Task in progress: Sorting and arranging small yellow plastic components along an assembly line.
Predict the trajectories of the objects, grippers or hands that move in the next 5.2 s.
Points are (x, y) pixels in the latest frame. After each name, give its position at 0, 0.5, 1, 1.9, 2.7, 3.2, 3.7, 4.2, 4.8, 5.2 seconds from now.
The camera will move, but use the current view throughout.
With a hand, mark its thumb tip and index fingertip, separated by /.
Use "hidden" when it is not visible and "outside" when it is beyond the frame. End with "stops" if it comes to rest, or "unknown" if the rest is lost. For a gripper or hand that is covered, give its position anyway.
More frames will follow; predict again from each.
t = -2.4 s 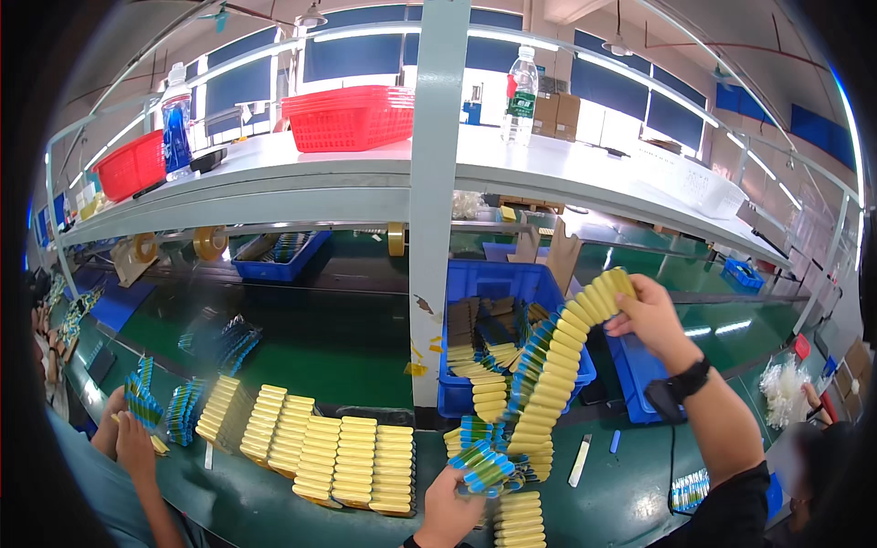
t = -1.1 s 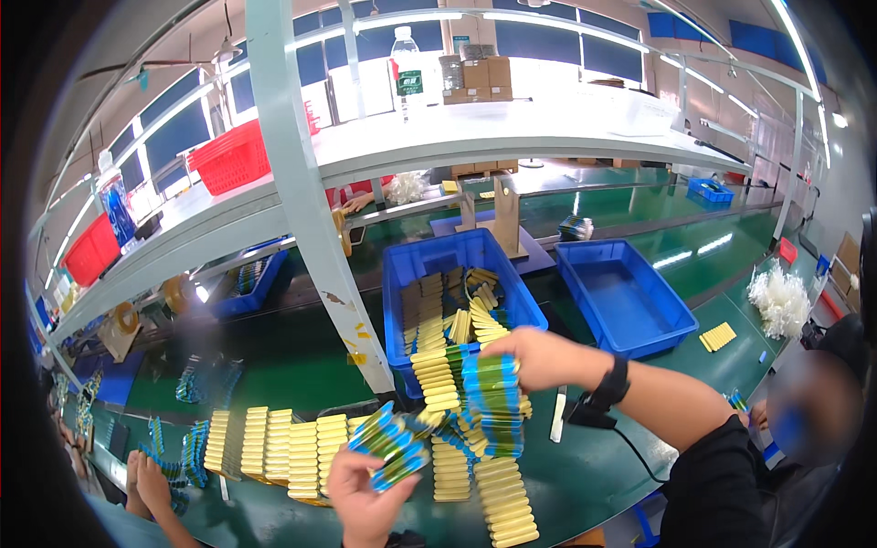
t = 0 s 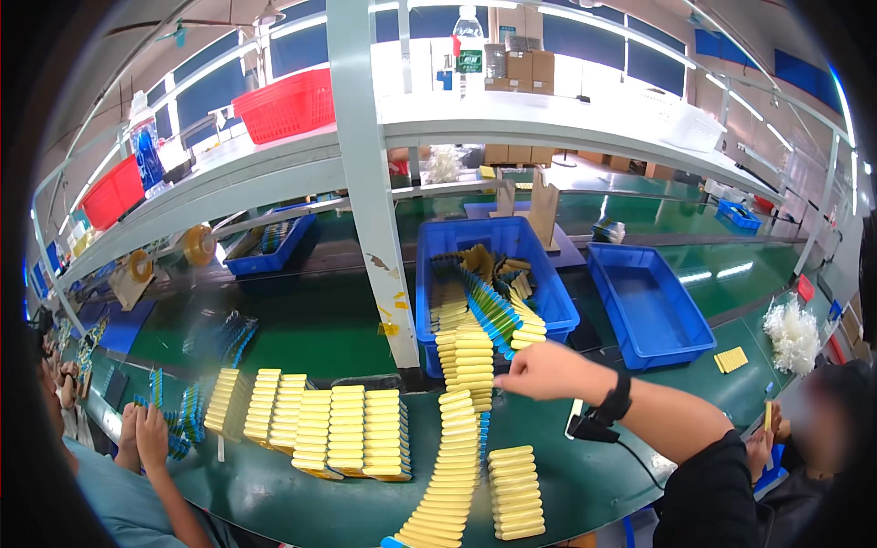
long strip of yellow packets: (459, 425) (477, 437) (491, 359) (408, 396) (466, 420) (485, 374) (494, 342) (483, 344) (482, 336) (492, 371)
left hand: outside outside/(307, 535) (255, 403)/(223, 402) outside (394, 545)/(421, 543) outside outside outside stops
right hand: (499, 382)/(521, 384) (486, 382)/(483, 374) (667, 229)/(633, 198) (394, 268)/(409, 254) (484, 414)/(501, 412) (483, 292)/(478, 270) (577, 229)/(577, 229) (546, 218)/(538, 217) (488, 192)/(482, 177) (507, 274)/(521, 267)

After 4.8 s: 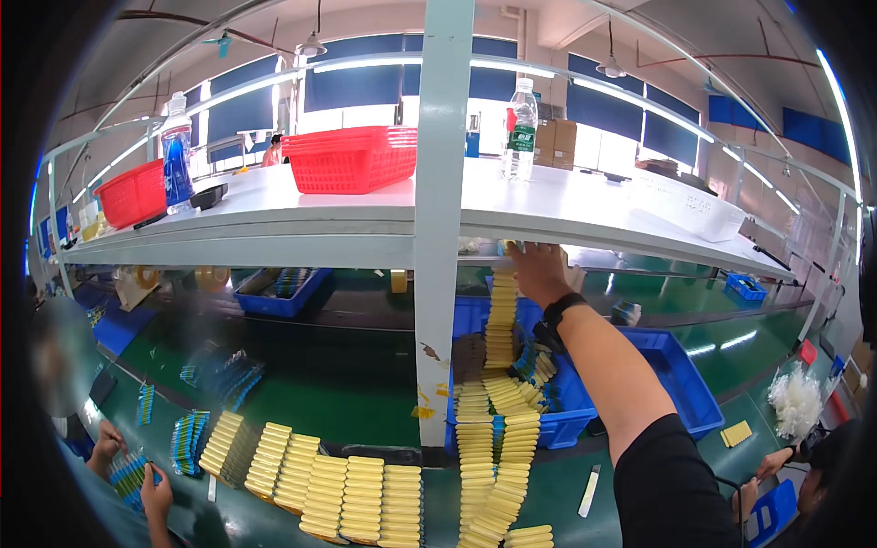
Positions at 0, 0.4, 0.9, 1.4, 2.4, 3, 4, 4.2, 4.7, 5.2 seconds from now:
long strip of yellow packets: (510, 425) (514, 457) outside outside (633, 394) (631, 404) (624, 431) (614, 482) (541, 495) (549, 515)
left hand: outside outside outside (566, 464)/(552, 487) (494, 330)/(489, 315) (506, 440)/(499, 413) (561, 454)/(553, 425) (546, 543)/(556, 498) (521, 507)/(510, 512) (543, 517)/(534, 465)
right hand: (518, 276)/(512, 260) (532, 362)/(545, 355) outside (726, 529)/(704, 505) (729, 310)/(738, 290) (693, 335)/(697, 316) (666, 350)/(634, 357) (612, 437)/(576, 452) (568, 447)/(532, 481) outside/(575, 535)

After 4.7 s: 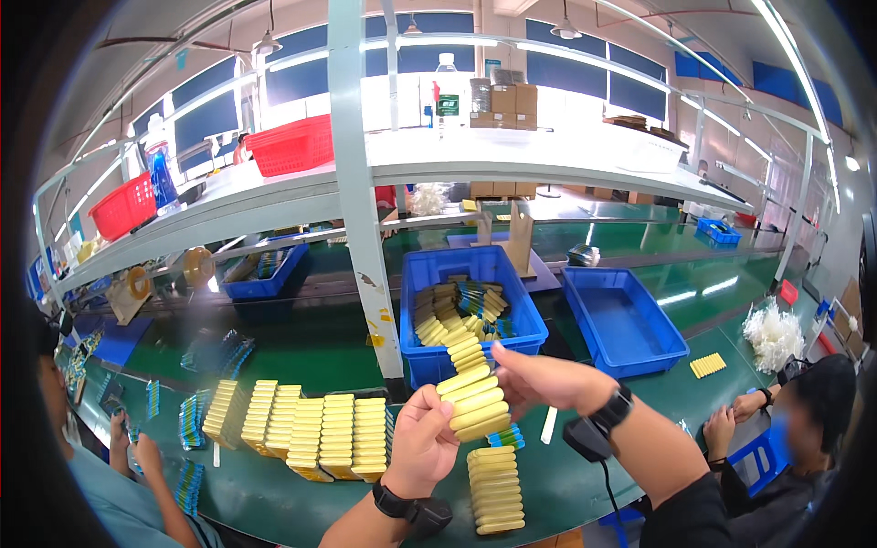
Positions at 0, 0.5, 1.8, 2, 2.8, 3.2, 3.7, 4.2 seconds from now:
long strip of yellow packets: (474, 397) (488, 421) (487, 438) (491, 444) (484, 446) (488, 431) stops
white-handled knife blade: (550, 423) (550, 423) (550, 423) (550, 423) (550, 423) (550, 423) (540, 416) (526, 438)
left hand: (452, 404)/(443, 409) (479, 419)/(470, 373) (490, 469)/(484, 421) (493, 466)/(487, 420) (486, 469)/(479, 422) (491, 471)/(483, 422) stops
right hand: (493, 352)/(473, 391) (514, 488)/(522, 446) outside outside outside (562, 420)/(547, 404) (556, 425)/(552, 420) (532, 458)/(523, 462)

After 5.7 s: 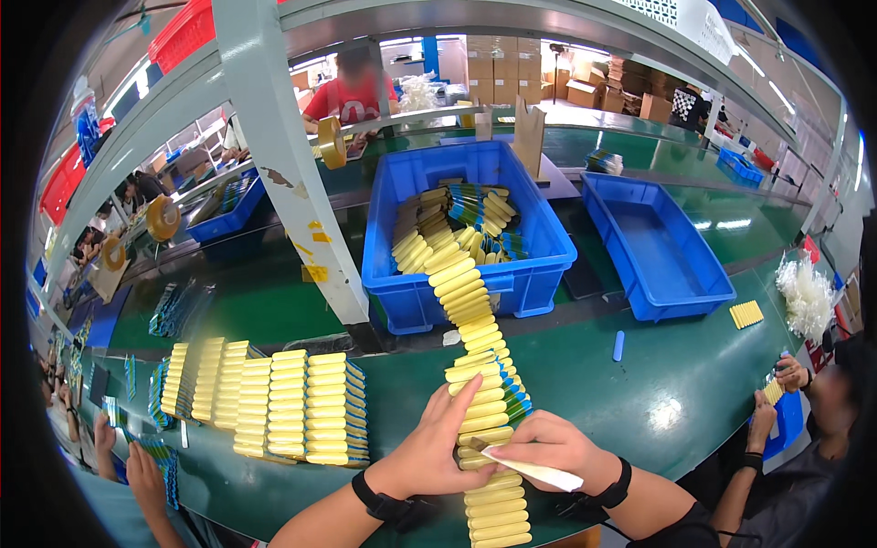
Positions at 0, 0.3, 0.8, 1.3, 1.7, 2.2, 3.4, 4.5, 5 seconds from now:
long strip of yellow packets: (480, 390) (480, 391) (496, 376) (485, 397) (482, 390) (480, 375) (483, 385) (476, 355) (473, 386)
white-handled knife blade: (532, 469) (524, 462) (573, 453) (539, 515) (565, 473) (528, 458) (536, 515) (591, 424) (553, 521)
left hand: (495, 468)/(482, 375) (493, 468)/(480, 375) (501, 510)/(510, 415) (487, 466)/(489, 393) (488, 462)/(481, 392) (492, 463)/(484, 386) (493, 466)/(496, 406) (497, 483)/(491, 394) (491, 472)/(488, 397)
right hand: (511, 469)/(491, 451) (513, 463)/(492, 441) (539, 472)/(522, 465) (528, 545)/outside (551, 499)/(538, 502) (517, 451)/(499, 435) (525, 539)/(518, 545) (548, 429)/(540, 415) (540, 545)/outside

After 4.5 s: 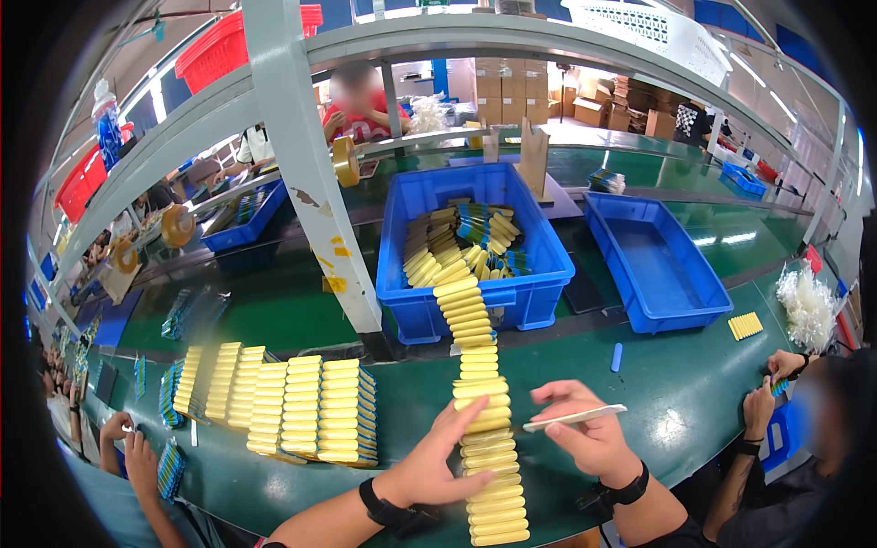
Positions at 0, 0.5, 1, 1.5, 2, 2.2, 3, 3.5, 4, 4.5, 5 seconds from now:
long strip of yellow packets: (477, 363) (473, 390) (473, 385) (468, 360) (477, 379) (471, 387) (456, 361) (468, 366) (472, 387) (475, 378) (466, 347)
white-handled knife blade: (575, 418) (540, 509) (554, 498) (534, 450) (549, 485) (535, 510) (512, 458) (561, 442) (535, 513) (569, 440) (569, 415)
left hand: (495, 482)/(490, 399) (489, 470)/(487, 402) (497, 471)/(495, 411) (496, 472)/(487, 395) (493, 482)/(490, 404) (493, 470)/(493, 405) (491, 464)/(486, 396) (514, 506)/(527, 428) (493, 467)/(497, 403) (495, 466)/(487, 397) (496, 468)/(487, 388)
right hand: (542, 431)/(535, 418) (534, 540)/outside (545, 522)/(533, 524) (521, 448)/(507, 431) (542, 515)/(526, 519) (534, 540)/(522, 547) (509, 458)/(486, 442) (545, 459)/(532, 457) (533, 542)/outside (537, 469)/(525, 461) (541, 427)/(534, 415)

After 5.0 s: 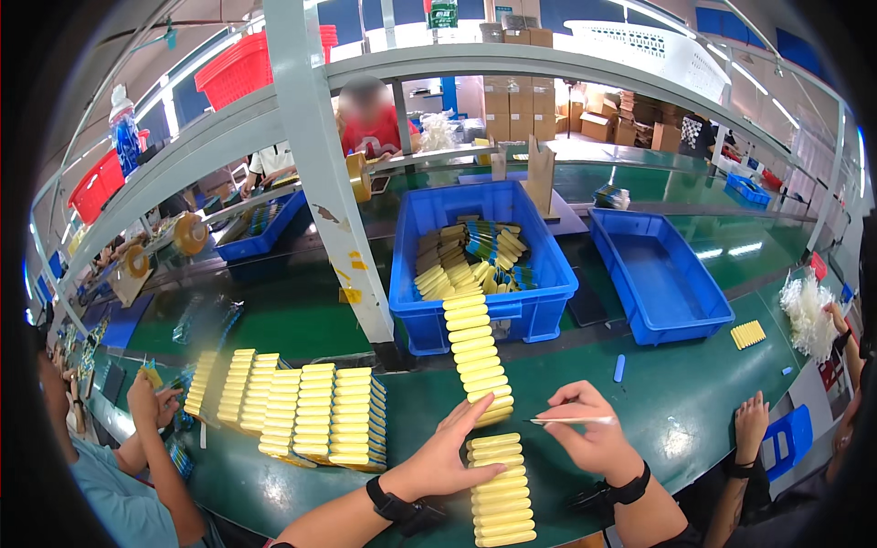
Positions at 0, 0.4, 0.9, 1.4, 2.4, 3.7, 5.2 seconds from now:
long strip of yellow packets: (476, 356) (495, 382) (486, 382) (480, 359) (486, 383) (497, 380) (492, 360)
white-handled knife blade: (573, 421) (560, 479) (553, 518) (543, 447) (534, 509) (547, 497) (555, 454)
left hand: (502, 471)/(495, 395) (510, 492)/(508, 417) (502, 467)/(495, 405) (499, 469)/(491, 398) (499, 471)/(498, 409) (498, 464)/(496, 400) (501, 471)/(500, 411)
right hand: (546, 432)/(539, 421) (551, 505)/(538, 511) (553, 535)/(547, 543) (531, 445)/(519, 436) (530, 539)/(522, 547) (541, 523)/(526, 529) (543, 472)/(530, 474)

